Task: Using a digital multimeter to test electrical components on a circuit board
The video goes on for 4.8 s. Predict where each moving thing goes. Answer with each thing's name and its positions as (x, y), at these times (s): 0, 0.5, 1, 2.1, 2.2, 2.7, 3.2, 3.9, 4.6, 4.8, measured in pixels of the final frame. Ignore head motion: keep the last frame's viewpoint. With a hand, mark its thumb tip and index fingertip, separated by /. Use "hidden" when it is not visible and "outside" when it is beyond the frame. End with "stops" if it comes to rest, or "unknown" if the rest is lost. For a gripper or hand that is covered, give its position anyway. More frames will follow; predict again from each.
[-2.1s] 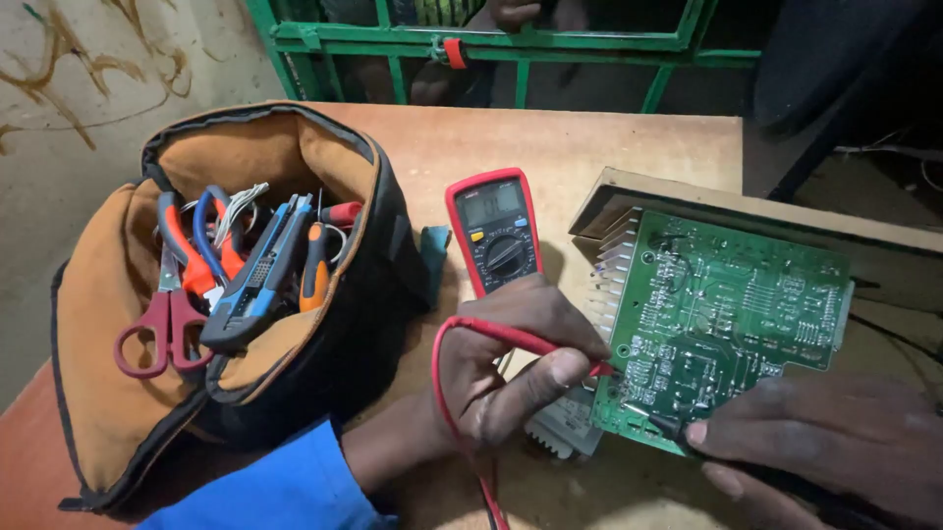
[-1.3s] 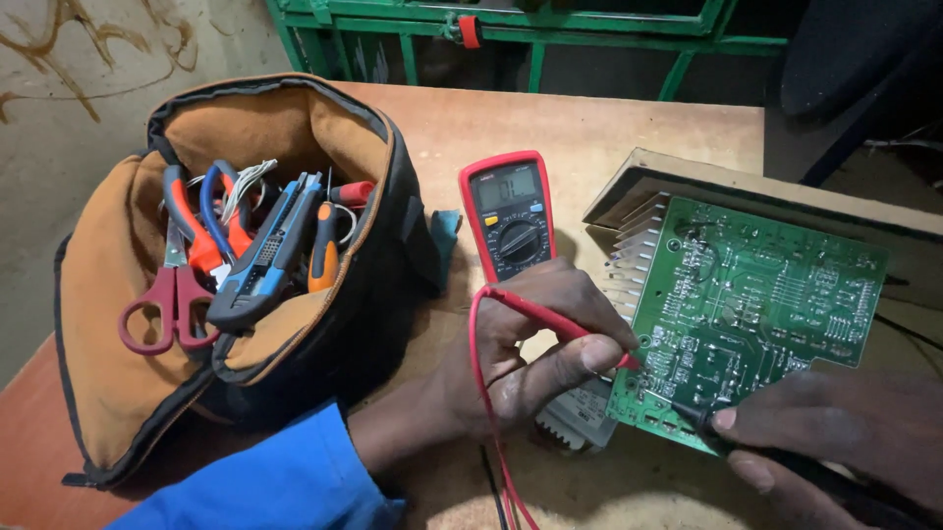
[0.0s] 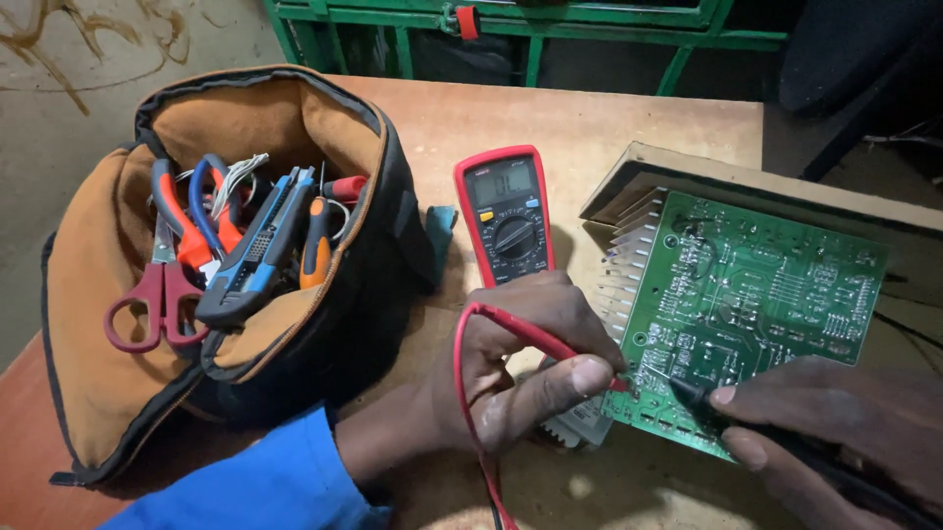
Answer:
red multimeter probe: (554, 346) (558, 349) (557, 352) (569, 350) (572, 348) (655, 352) (711, 328) (737, 303) stops
black multimeter probe: (774, 436) (774, 445) (764, 448) (826, 416) (832, 412) (925, 363) outside outside (920, 372) (917, 374)
left hand: (608, 365)/(625, 379) (607, 365)/(630, 374) (613, 369)/(634, 381) (618, 361)/(645, 343) (622, 361)/(641, 331) (737, 355)/(743, 314) (782, 319)/(797, 278) (798, 299)/(826, 254) (794, 304)/(835, 254) (797, 304)/(836, 256)
right hand: (726, 436)/(717, 396) (735, 447)/(715, 407) (735, 446)/(697, 412) (806, 419)/(780, 384) (818, 417)/(792, 370) (900, 362)/(882, 331) (903, 338)/(902, 291) (898, 326)/(924, 292) (862, 344)/(882, 313) (855, 343)/(878, 314)

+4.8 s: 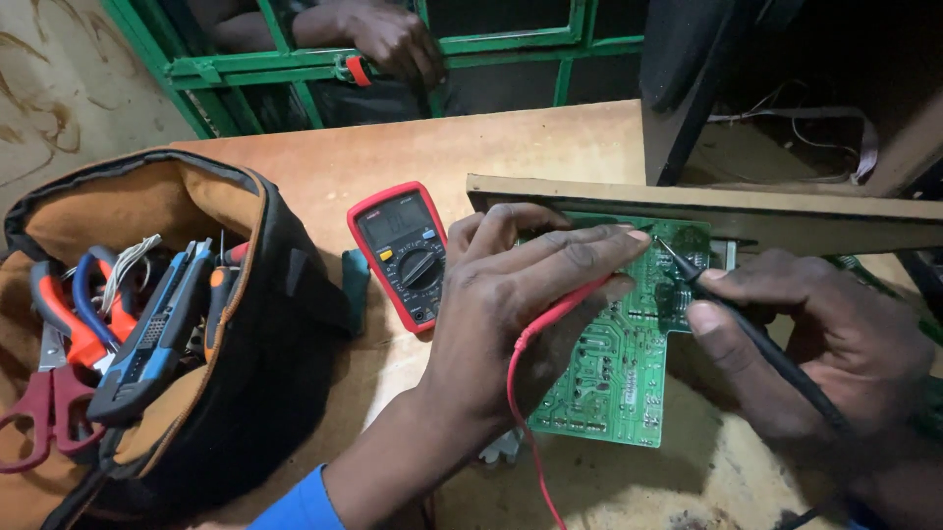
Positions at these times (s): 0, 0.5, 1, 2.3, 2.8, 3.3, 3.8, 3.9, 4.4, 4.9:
red multimeter probe: (584, 293) (581, 294) (525, 298) (522, 314) (517, 313) (515, 315) (518, 321) (516, 325) stops
black multimeter probe: (748, 325) (740, 328) (742, 327) (703, 309) stops
left hand: (627, 286)/(645, 240) (628, 284)/(643, 238) (582, 283)/(590, 234) (560, 303)/(569, 251) (557, 304)/(565, 254) (556, 302)/(566, 253) (561, 307)/(567, 255) (562, 306)/(568, 257) stops
right hand: (699, 307)/(712, 279) (694, 307)/(710, 278) (694, 310)/(710, 280) (680, 316)/(667, 257) (681, 316)/(671, 258) (672, 319)/(661, 261) (683, 316)/(675, 255) (679, 315)/(666, 258) stops

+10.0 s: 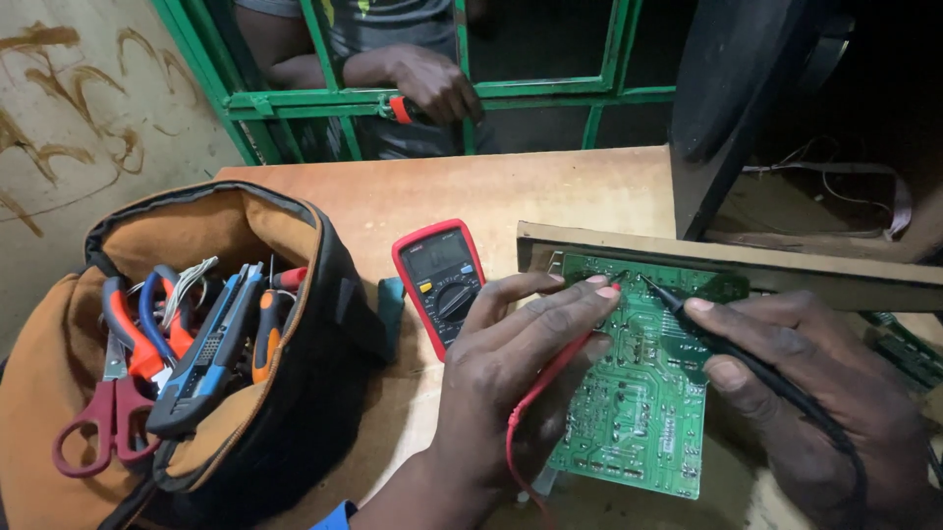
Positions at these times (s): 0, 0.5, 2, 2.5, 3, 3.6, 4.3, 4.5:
left hand: (604, 339)/(613, 296) (602, 340)/(615, 298) (609, 349)/(616, 307) (608, 351)/(615, 314) stops

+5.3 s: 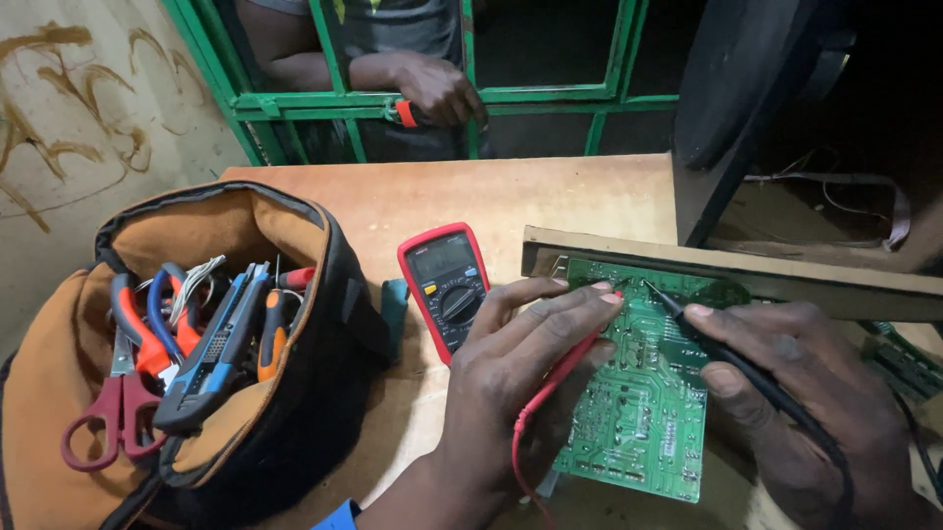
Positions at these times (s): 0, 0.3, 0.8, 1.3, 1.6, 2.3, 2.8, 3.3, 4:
red multimeter probe: (569, 362) (569, 362) (569, 364) (569, 365) (570, 364) (568, 367) (605, 458) (595, 445) (599, 442)
black multimeter probe: (740, 365) (738, 367) (735, 368) (747, 366) (744, 365) (772, 355) (801, 397) (795, 396) (789, 403)
left hand: (608, 348)/(614, 301) (611, 349)/(619, 307) (609, 348)/(619, 305) (609, 350)/(616, 307) (608, 351)/(617, 307) (613, 349)/(619, 310) (665, 437)/(662, 403) (653, 416)/(646, 384) (655, 407)/(648, 385)
right hand: (715, 371)/(700, 307) (718, 376)/(702, 314) (717, 377)/(693, 311) (722, 376)/(705, 314) (715, 372)/(704, 313) (754, 369)/(734, 304) (783, 381)/(726, 359) (777, 377)/(719, 355) (746, 379)/(722, 361)

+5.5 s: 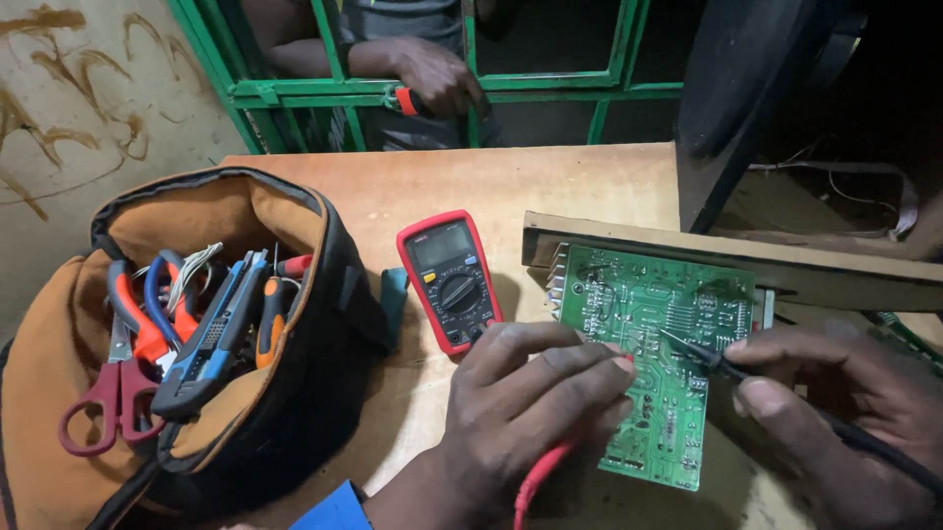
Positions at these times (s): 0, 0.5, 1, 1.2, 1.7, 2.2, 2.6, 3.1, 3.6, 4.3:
red multimeter probe: (576, 433) (575, 408) (566, 404) (565, 402) (560, 412) (566, 408) (565, 409) (563, 402) (566, 401) (555, 389)
black multimeter probe: (788, 397) (767, 426) (767, 427) (769, 425) (768, 413) (767, 411) (785, 414) (778, 414) (761, 404) (794, 335)
left hand: (632, 391)/(627, 374) (624, 381)/(629, 362) (614, 385)/(626, 365) (615, 385)/(622, 367) (612, 397)/(618, 378) (616, 389)/(621, 369) (614, 387)/(623, 370) (613, 383)/(617, 361) (613, 381)/(617, 360) (612, 370)/(611, 323)
right hand: (754, 383)/(739, 348) (709, 417)/(700, 386) (712, 409)/(703, 386) (710, 409)/(702, 384) (717, 382)/(711, 361) (711, 387)/(707, 367) (746, 392)/(730, 367) (732, 387)/(726, 358) (706, 395)/(707, 354) (767, 344)/(760, 297)

